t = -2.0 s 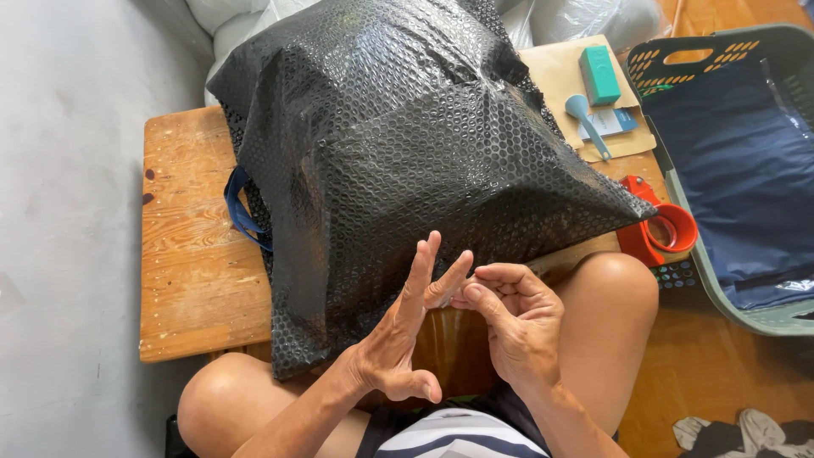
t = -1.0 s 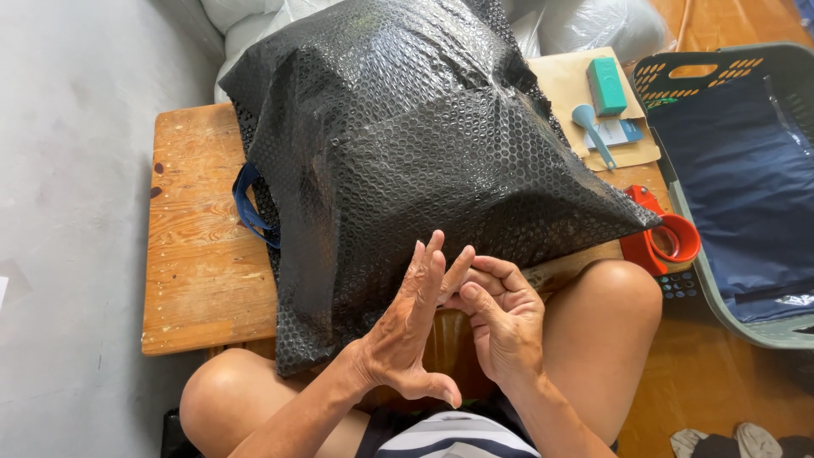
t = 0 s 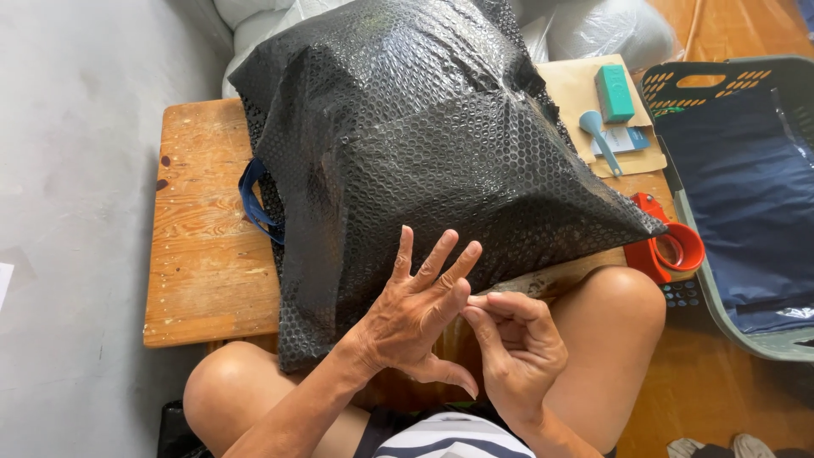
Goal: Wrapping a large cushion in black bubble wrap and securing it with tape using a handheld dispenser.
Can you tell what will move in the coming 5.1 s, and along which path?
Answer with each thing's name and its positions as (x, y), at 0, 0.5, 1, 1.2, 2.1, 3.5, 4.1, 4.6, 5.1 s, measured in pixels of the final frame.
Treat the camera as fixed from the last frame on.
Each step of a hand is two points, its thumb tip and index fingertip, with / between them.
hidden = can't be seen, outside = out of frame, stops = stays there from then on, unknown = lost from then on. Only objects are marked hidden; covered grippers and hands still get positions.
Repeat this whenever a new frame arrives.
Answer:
cushion wrapped in black bubble wrap: (413, 172) (413, 172) (400, 168) (396, 165) (396, 164) (393, 164) (392, 161) (397, 163) (399, 163)
small piece of clear tape: (471, 300) (477, 301) (414, 241) (370, 170) (347, 138) (347, 136) (347, 139) stops
left hand: (477, 401)/(465, 286) (414, 226)/(368, 169) (360, 152)/(348, 129) (356, 152)/(358, 148) (350, 148)/(358, 138) (350, 150)/(352, 147) (346, 149)/(347, 147) (349, 150)/(347, 147) (350, 155)/(348, 156)
right hand: (470, 314)/(490, 302) (487, 311)/(525, 278) (421, 245)/(442, 181) (379, 172)/(382, 100) (349, 139)/(347, 67) (355, 141)/(351, 66) (362, 143)/(344, 98) (362, 145)/(350, 106) (363, 149)/(355, 106)

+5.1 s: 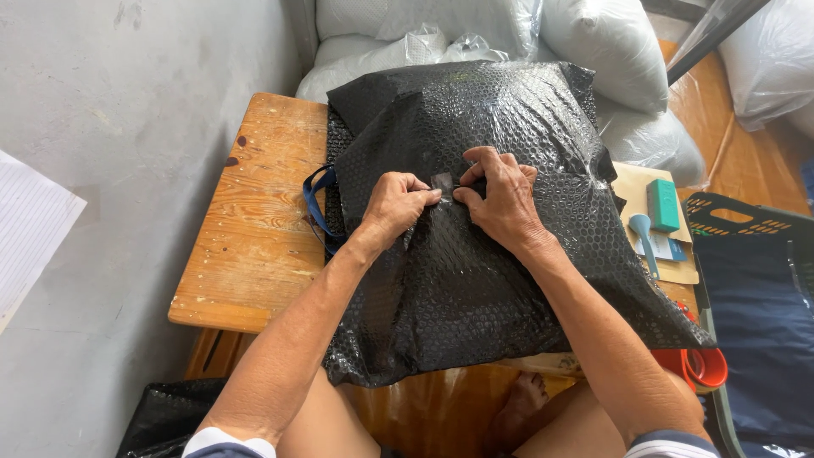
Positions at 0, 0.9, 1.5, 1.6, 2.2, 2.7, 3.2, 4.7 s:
left hand: (440, 196)/(434, 196) (441, 192)/(435, 191) (441, 197)/(431, 197) (437, 197)/(429, 198) (425, 202)/(423, 201) (425, 201)/(423, 201) (427, 195)/(423, 197) (429, 194)/(417, 203)
right hand: (456, 196)/(465, 157) (472, 203)/(497, 174) (432, 190)/(472, 123) (433, 188)/(469, 122) (418, 182)/(462, 116) (422, 189)/(463, 111) (443, 166)/(470, 120) (428, 214)/(467, 118)

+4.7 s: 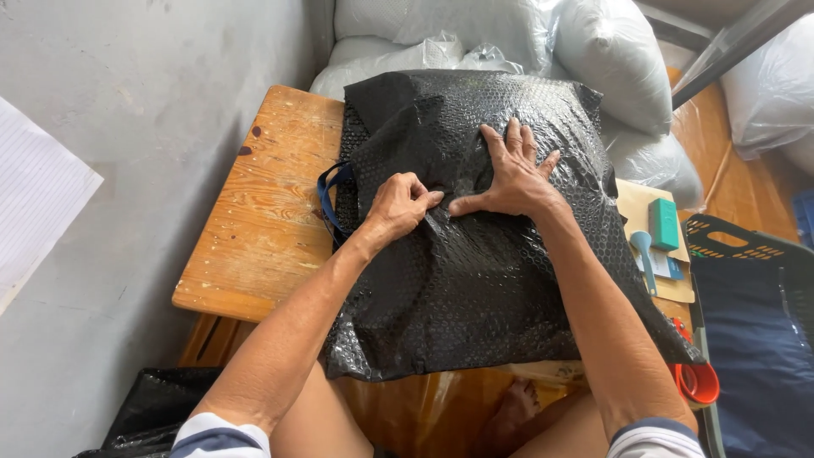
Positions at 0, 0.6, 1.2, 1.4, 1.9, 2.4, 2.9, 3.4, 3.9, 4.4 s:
cushion wrapped in black bubble wrap: (481, 219) (495, 222) (497, 225) (498, 244) (485, 254) (497, 221) (487, 222) (494, 227) (487, 219) (482, 220)
left hand: (442, 196)/(428, 204) (400, 163)/(387, 172) (425, 287)/(439, 276) (372, 242)/(356, 215) (383, 215)/(327, 202) (400, 167)/(382, 130) (484, 254)/(501, 218) (492, 285)/(509, 235) (470, 293)/(508, 264) (462, 272)/(507, 257)
right hand: (442, 214)/(484, 125) (524, 277)/(576, 228) (521, 350)/(564, 293) (442, 444)/(458, 331) (625, 280)/(653, 255) (552, 312)/(630, 264) (491, 319)/(496, 301) (488, 323)/(482, 317) (474, 314)/(477, 302) (504, 313)/(513, 294)

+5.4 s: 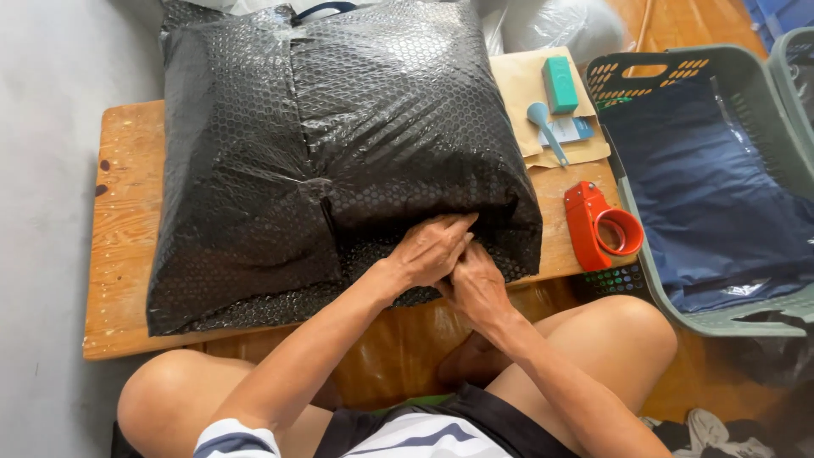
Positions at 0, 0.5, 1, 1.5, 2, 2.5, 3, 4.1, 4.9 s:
cushion wrapped in black bubble wrap: (337, 153) (332, 162) (334, 163) (335, 162) (331, 167) (329, 163) (329, 164) (339, 172) (342, 167)
left hand: (469, 235)/(479, 215) (485, 235)/(493, 217) (483, 228)/(492, 215) (484, 224)/(483, 220) (486, 234)/(477, 220) (484, 236)/(476, 217) (480, 239)/(475, 221) (203, 326)/(131, 354) (209, 279)/(166, 249)
right hand: (436, 283)/(451, 257) (508, 276)/(527, 280) (507, 271)/(527, 277) (517, 272)/(522, 266) (507, 280)/(502, 274) (495, 216)/(509, 210) (496, 222)/(507, 228) (312, 261)/(340, 248) (331, 239)/(334, 244)

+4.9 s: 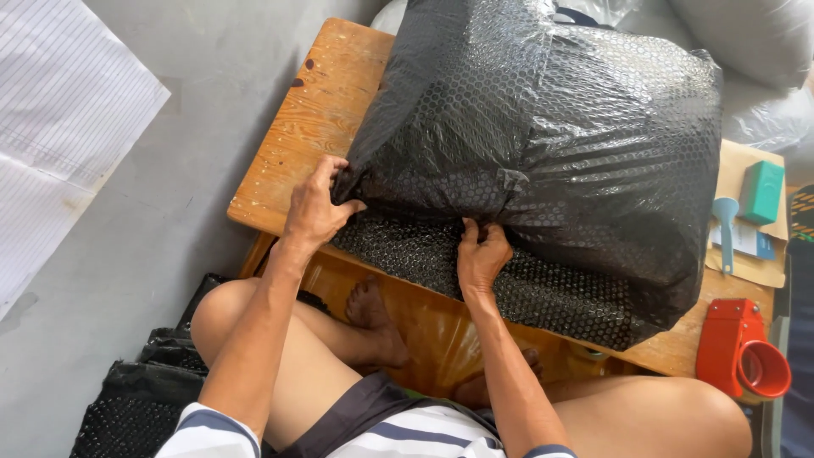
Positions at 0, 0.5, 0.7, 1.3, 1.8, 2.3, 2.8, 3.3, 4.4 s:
cushion wrapped in black bubble wrap: (534, 168) (537, 163) (540, 158) (536, 158) (536, 149) (535, 153) (533, 163) (533, 182) (533, 182)
red handheld tape dispenser: (739, 350) (739, 350) (739, 350) (739, 350) (739, 350) (739, 350) (734, 336) (768, 378) (512, 373)
left hand: (365, 204)/(348, 161) (361, 196)/(344, 170) (364, 199)/(345, 170) (442, 182)/(474, 161) (435, 186)/(462, 168) (465, 203)/(474, 177) (477, 244)/(491, 208) (504, 306)/(504, 250) (512, 313)/(501, 285)
right hand: (472, 223)/(471, 229) (438, 246)/(447, 247) (448, 230)/(458, 210) (455, 244)/(461, 221) (497, 273)/(513, 235) (528, 273)/(553, 242) (699, 335)/(739, 353) (764, 374)/(748, 379) (493, 400)/(507, 385)

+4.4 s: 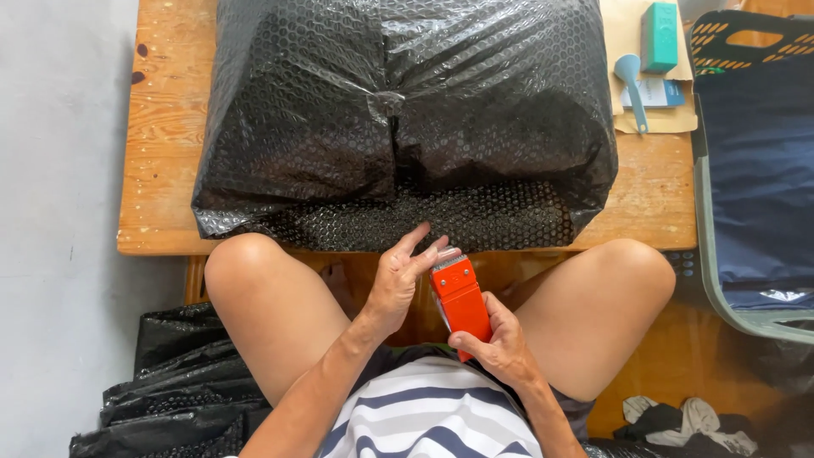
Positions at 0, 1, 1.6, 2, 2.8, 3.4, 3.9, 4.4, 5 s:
left hand: (435, 247)/(427, 222) (433, 249)/(425, 217) (462, 297)/(431, 217) (463, 288)/(429, 214) (465, 291)/(436, 217) (465, 287)/(440, 218) (463, 288)/(428, 211) (453, 283)/(423, 214) (464, 293)/(444, 225)
right hand: (449, 335)/(461, 315) (449, 332)/(457, 320) (452, 338)/(456, 318) (452, 336)/(467, 328) (455, 336)/(468, 324) (455, 335)/(456, 319) (455, 335)/(460, 316) (461, 341)/(471, 328) (461, 334)/(478, 326)

